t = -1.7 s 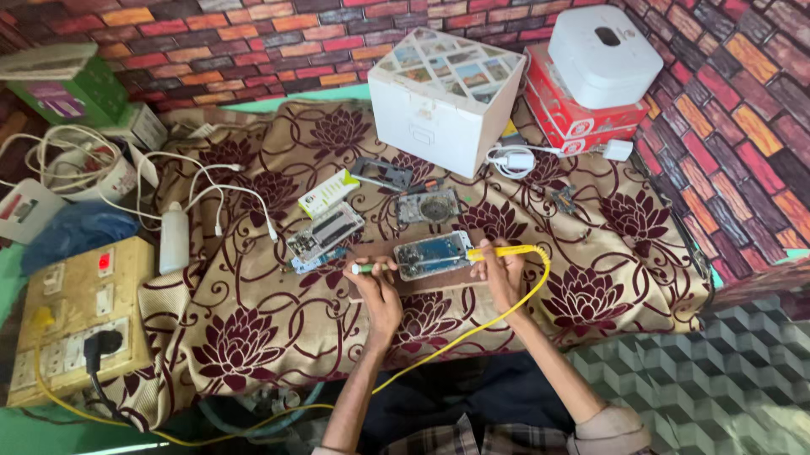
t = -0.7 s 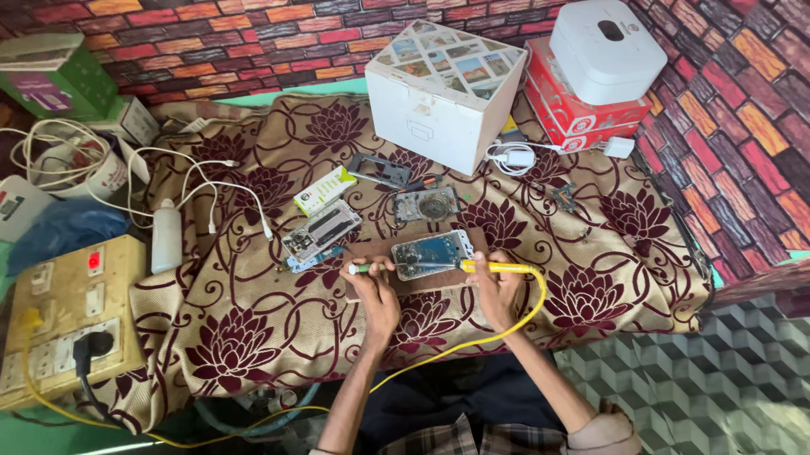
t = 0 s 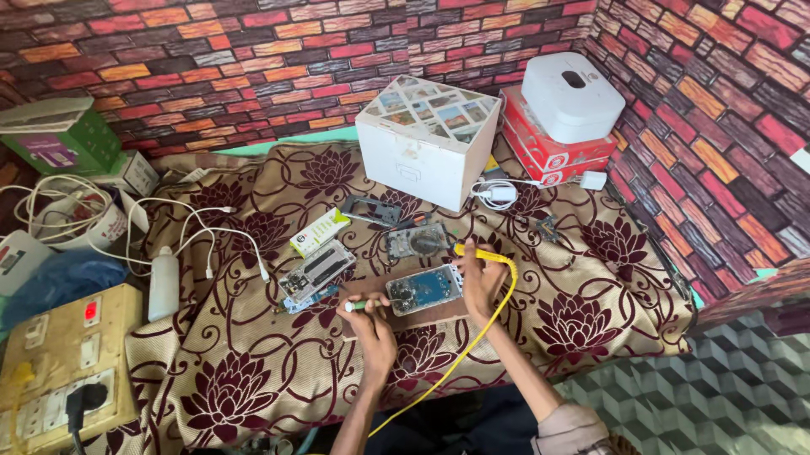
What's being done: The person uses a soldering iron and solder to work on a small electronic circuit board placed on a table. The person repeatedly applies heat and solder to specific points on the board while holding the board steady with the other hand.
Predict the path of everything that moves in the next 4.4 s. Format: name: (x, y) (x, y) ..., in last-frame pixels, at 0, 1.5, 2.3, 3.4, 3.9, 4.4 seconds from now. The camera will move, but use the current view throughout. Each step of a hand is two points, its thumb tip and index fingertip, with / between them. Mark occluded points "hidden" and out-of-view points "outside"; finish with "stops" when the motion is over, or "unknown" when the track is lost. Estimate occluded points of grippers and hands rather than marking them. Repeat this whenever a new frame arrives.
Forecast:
yellow soldering iron: (463, 250) (463, 247) (464, 246) (486, 262) (487, 272) (489, 277)
right hand: (468, 243)/(462, 248) (468, 243)/(463, 248) (469, 243)/(465, 243) (491, 267)/(488, 257) (488, 277)/(489, 263) (495, 283)/(492, 271)

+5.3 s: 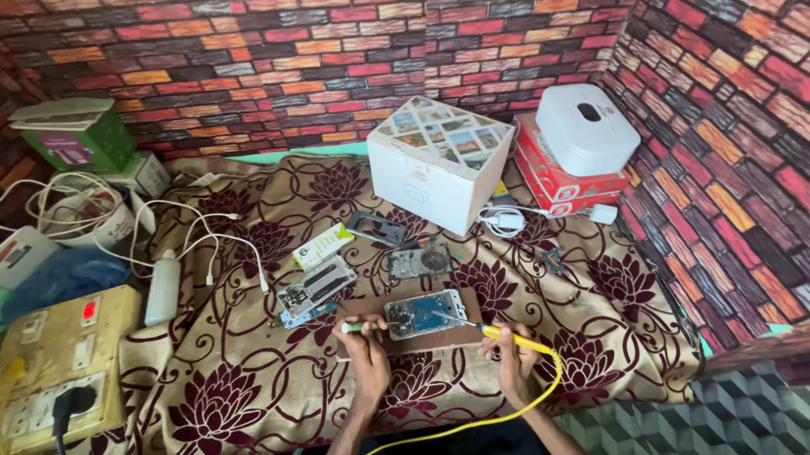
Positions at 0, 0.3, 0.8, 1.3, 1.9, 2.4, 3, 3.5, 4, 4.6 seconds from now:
yellow soldering iron: (494, 332) (498, 332) (501, 329) (479, 339) (470, 340) (467, 326) (425, 289) (458, 336) (454, 338) (470, 330)
left hand: (365, 331)/(362, 325) (366, 332)/(363, 327) (365, 331)/(363, 324) (364, 332)/(362, 325) (368, 337)/(359, 320) (368, 336)/(362, 318) (369, 338)/(360, 319) (372, 346)/(363, 317) stops
right hand: (507, 331)/(494, 328) (513, 329)/(499, 327) (518, 327)/(502, 327) (492, 339)/(483, 330) (480, 330)/(471, 335) (476, 319)/(469, 326) (415, 290)/(430, 299) (462, 329)/(466, 344) (459, 331)/(460, 346) (478, 321)/(473, 336)

